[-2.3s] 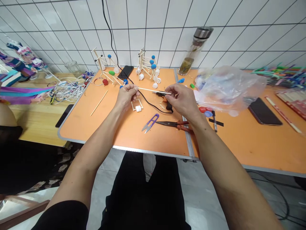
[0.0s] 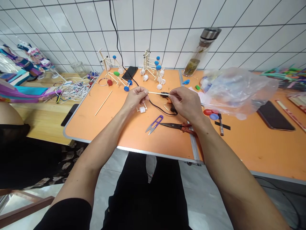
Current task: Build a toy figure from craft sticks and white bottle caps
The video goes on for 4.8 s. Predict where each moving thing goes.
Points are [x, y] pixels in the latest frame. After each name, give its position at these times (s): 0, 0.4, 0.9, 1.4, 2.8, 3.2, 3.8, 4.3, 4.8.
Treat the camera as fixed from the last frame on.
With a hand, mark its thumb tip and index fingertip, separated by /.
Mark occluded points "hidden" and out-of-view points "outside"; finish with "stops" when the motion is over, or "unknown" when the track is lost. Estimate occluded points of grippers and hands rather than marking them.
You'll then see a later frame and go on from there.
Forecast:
thin wooden craft stick: [159, 93] [156, 92] [165, 88] [163, 82] [158, 73] [158, 73] stops
left hand: [151, 90]/[146, 94] [147, 87]/[143, 92] [146, 90]/[145, 93] [144, 86]/[143, 88] [154, 68]/[152, 70] stops
right hand: [171, 97]/[168, 98] [171, 97]/[169, 98] [178, 92]/[175, 94] [175, 83]/[173, 86] [165, 76]/[163, 78] [165, 76]/[163, 78] [163, 76]/[162, 76] stops

